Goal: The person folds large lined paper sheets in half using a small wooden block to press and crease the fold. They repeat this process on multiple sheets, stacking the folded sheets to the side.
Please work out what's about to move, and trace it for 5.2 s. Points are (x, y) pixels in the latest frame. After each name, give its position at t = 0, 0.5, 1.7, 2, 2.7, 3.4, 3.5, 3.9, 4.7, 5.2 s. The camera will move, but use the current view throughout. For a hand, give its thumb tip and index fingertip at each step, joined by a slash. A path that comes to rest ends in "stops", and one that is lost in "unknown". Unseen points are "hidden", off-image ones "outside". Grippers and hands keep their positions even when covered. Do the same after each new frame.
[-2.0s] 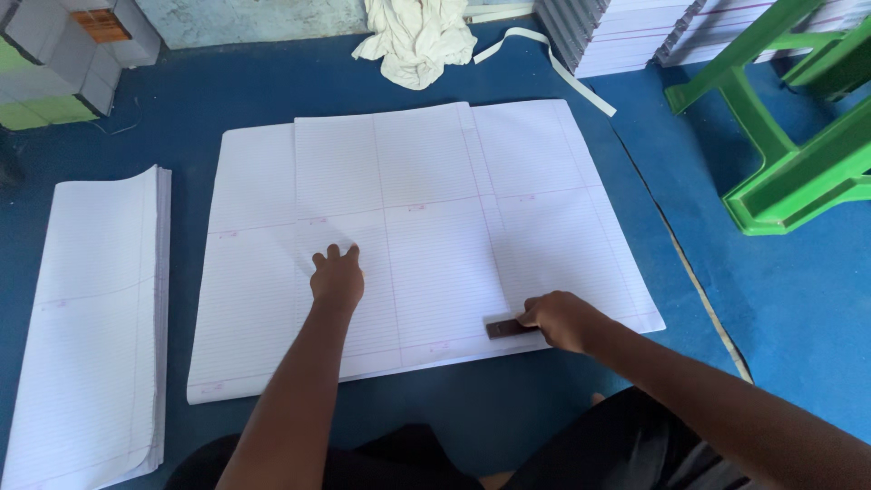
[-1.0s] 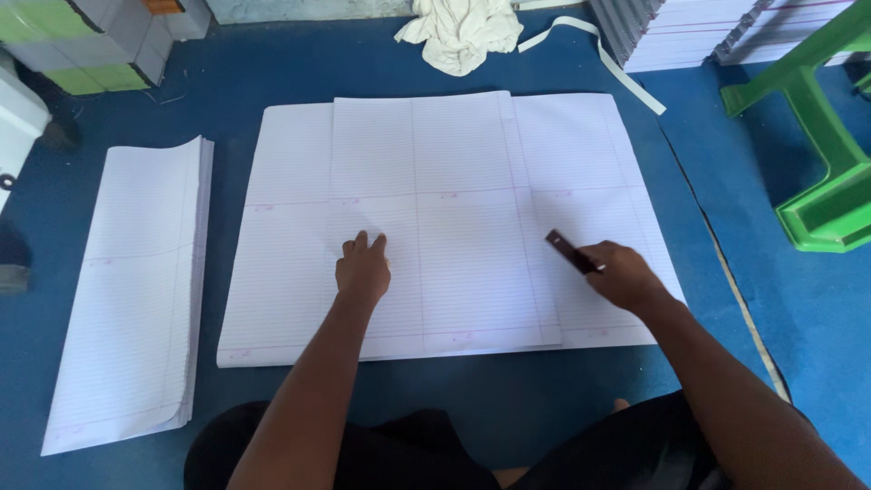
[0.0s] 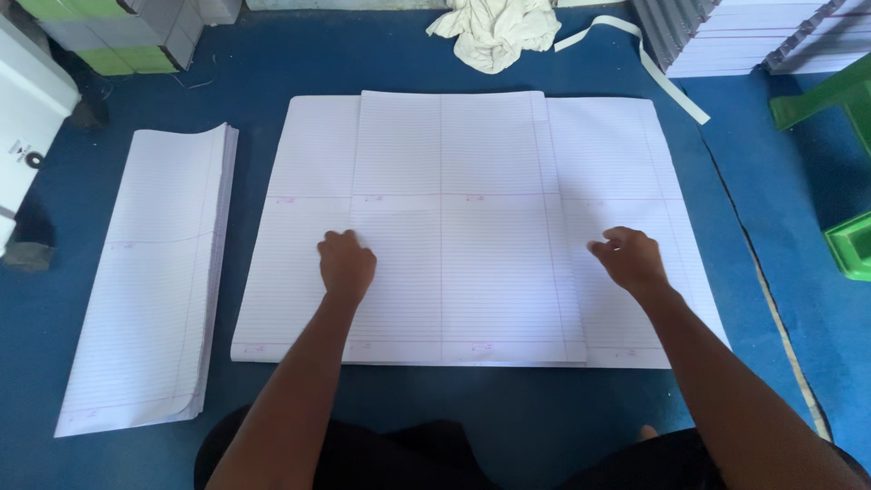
folded lined paper sheets: (446, 218) (451, 222) (467, 232) (467, 234) (453, 231) (451, 229) stops
left hand: (363, 251)/(353, 246) (347, 246)/(346, 246) (387, 250)/(389, 245) (385, 252)/(389, 249) (424, 265)/(386, 246) (411, 266)/(387, 254) (408, 264)/(388, 251) (401, 264)/(390, 250) (392, 262)/(391, 251) (393, 261)/(390, 253)
right hand: (590, 244)/(609, 234) (554, 231)/(566, 237) (511, 252)/(507, 224) (512, 255)/(535, 208) (461, 262)/(485, 213) (474, 239)/(491, 206) (471, 239)/(487, 207) (462, 242)/(480, 207) stops

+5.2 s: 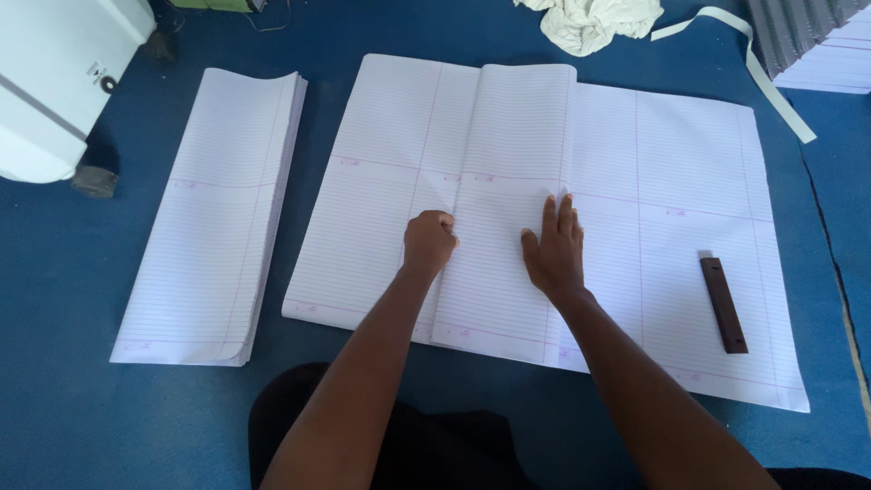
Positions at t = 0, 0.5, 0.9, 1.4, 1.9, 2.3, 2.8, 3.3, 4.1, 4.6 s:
small dark wooden block: (724, 305) (724, 305) (724, 305) (724, 305) (724, 305) (724, 305) (724, 305) (677, 279) (560, 258) (562, 231)
left hand: (454, 239)/(452, 230) (452, 230)/(452, 222) (454, 229)/(453, 226) (446, 229)/(450, 224) (466, 234)/(466, 216) (482, 253)/(475, 229) (489, 266)/(476, 223) (488, 265)/(478, 213) (489, 262)/(491, 186) (485, 245)/(491, 189)
right hand: (526, 232)/(555, 198) (523, 235)/(554, 199) (523, 235)/(553, 201) (518, 235)/(547, 201) (525, 237)/(544, 206) (641, 248)/(663, 207) (706, 310)/(735, 282) (679, 289)/(687, 259) (583, 277)/(548, 258) (580, 252)/(549, 232)

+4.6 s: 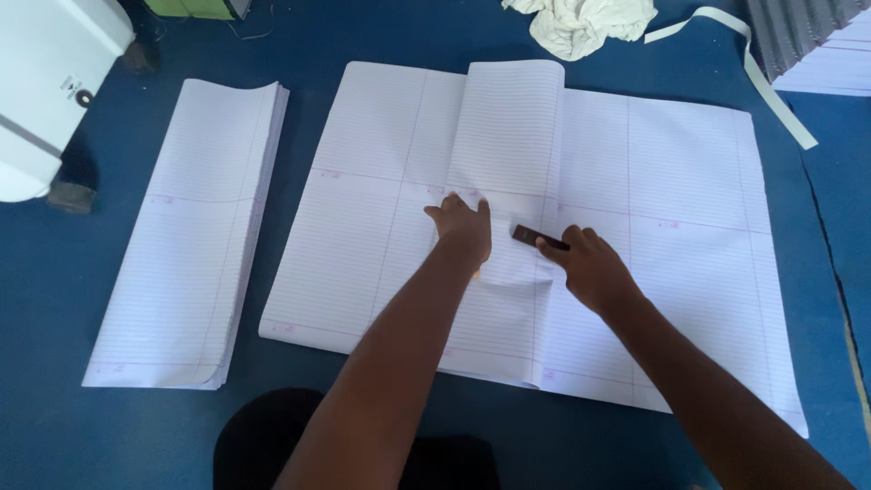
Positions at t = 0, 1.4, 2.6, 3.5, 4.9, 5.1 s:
small dark wooden block: (550, 242) (559, 123) (566, 87) (560, 140) (552, 261) (553, 274)
folded lined paper sheets: (501, 218) (501, 208) (496, 199) (500, 211) (503, 216) (504, 216)
right hand: (570, 262)/(538, 241) (576, 144)/(555, 124) (576, 113)/(566, 90) (583, 163)/(555, 137) (572, 278)/(539, 247) (571, 291)/(539, 260)

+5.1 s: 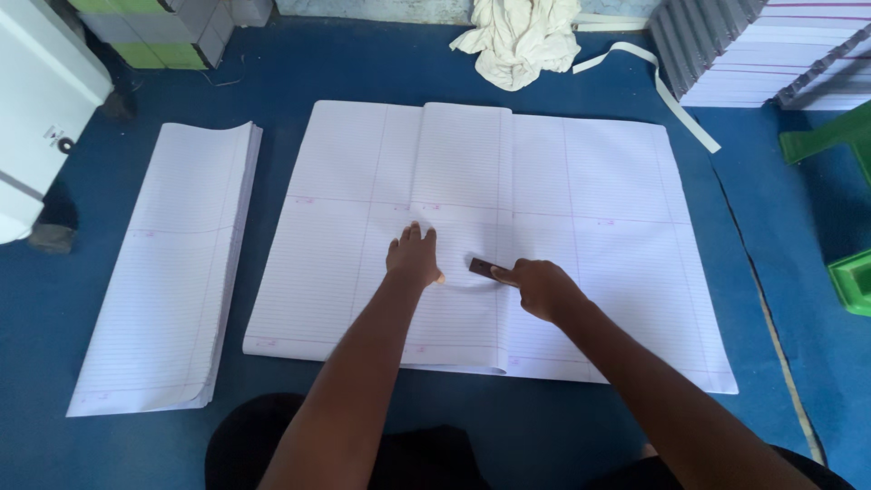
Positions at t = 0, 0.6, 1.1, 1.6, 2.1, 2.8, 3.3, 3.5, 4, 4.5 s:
small dark wooden block: (504, 275) (503, 320) (503, 365) (507, 373) (542, 350) (733, 313) (749, 340) (743, 345) stops
left hand: (441, 280)/(430, 228) (442, 275)/(428, 234) (441, 280)/(429, 259) (431, 302)/(430, 293) (432, 301)/(431, 276) (445, 306)/(444, 277) (502, 330)/(493, 295) (522, 326)/(502, 287) (519, 302)/(508, 252) (494, 255)/(491, 248)
right hand: (523, 291)/(493, 267) (532, 333)/(492, 315) (532, 385)/(493, 361) (534, 385)/(494, 367) (558, 360)/(531, 330) (734, 325)/(733, 291) (739, 348)/(748, 334) (734, 356)/(742, 344) (730, 307)/(744, 294) (635, 271)/(644, 261)

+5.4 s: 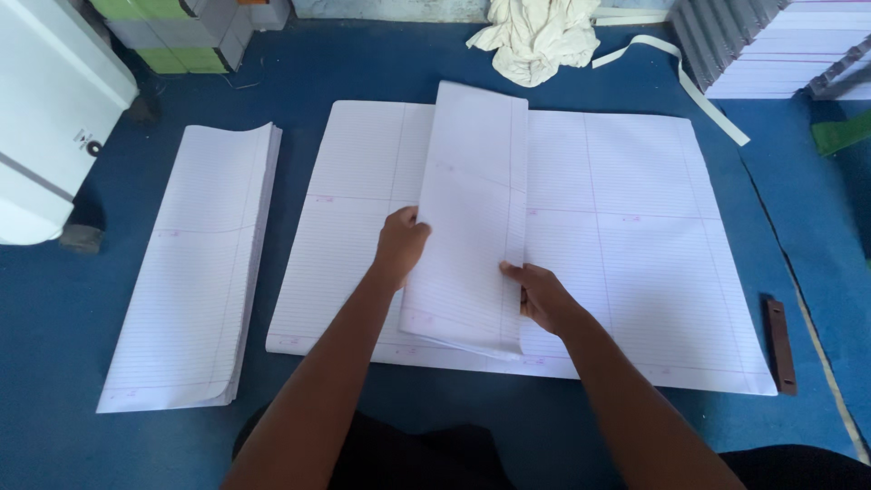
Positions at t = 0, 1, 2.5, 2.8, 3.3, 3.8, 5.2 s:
folded lined paper sheets: (470, 222) (429, 219) (184, 271) (190, 273) (198, 270) stops
left hand: (426, 230)/(431, 220) (381, 238)/(372, 219) (114, 302)/(98, 284) (120, 302)/(101, 285) (121, 305)/(114, 307) (130, 299)/(102, 286) (486, 339)/(472, 295)
right hand: (502, 262)/(502, 278) (445, 260)/(458, 248) (180, 322)/(207, 295) (194, 327)/(219, 299) (186, 340)/(217, 339) (197, 328)/(227, 327) (560, 315)/(556, 298)

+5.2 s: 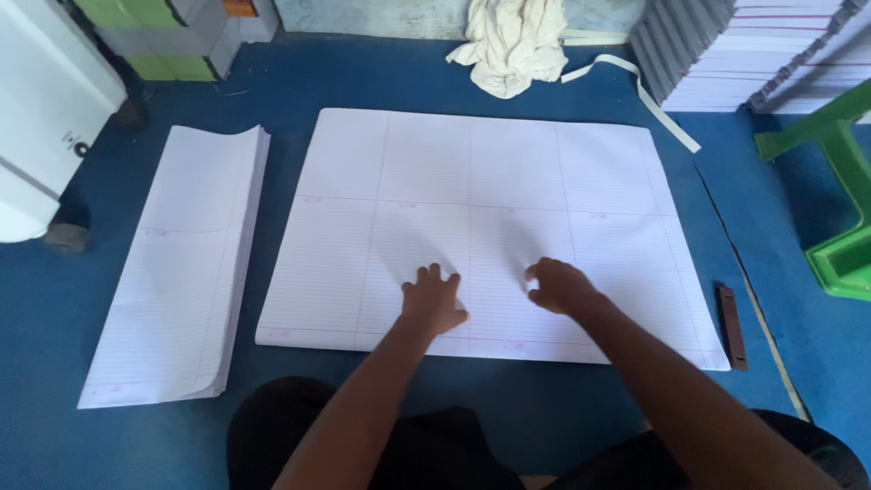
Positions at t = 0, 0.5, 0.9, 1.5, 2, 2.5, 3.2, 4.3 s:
left hand: (467, 318)/(454, 279) (494, 311)/(500, 289) (543, 321)/(553, 299) (561, 329)/(567, 305) (566, 331)/(569, 305) (568, 333)/(571, 306) (616, 333)/(606, 308) (666, 247)/(652, 251)
right hand: (534, 295)/(530, 280) (667, 297)/(675, 290) (699, 314)/(707, 311) (706, 322)/(715, 319) (711, 323)/(715, 311) (712, 318)/(718, 318) (734, 344)/(725, 357) (725, 372)/(728, 377)

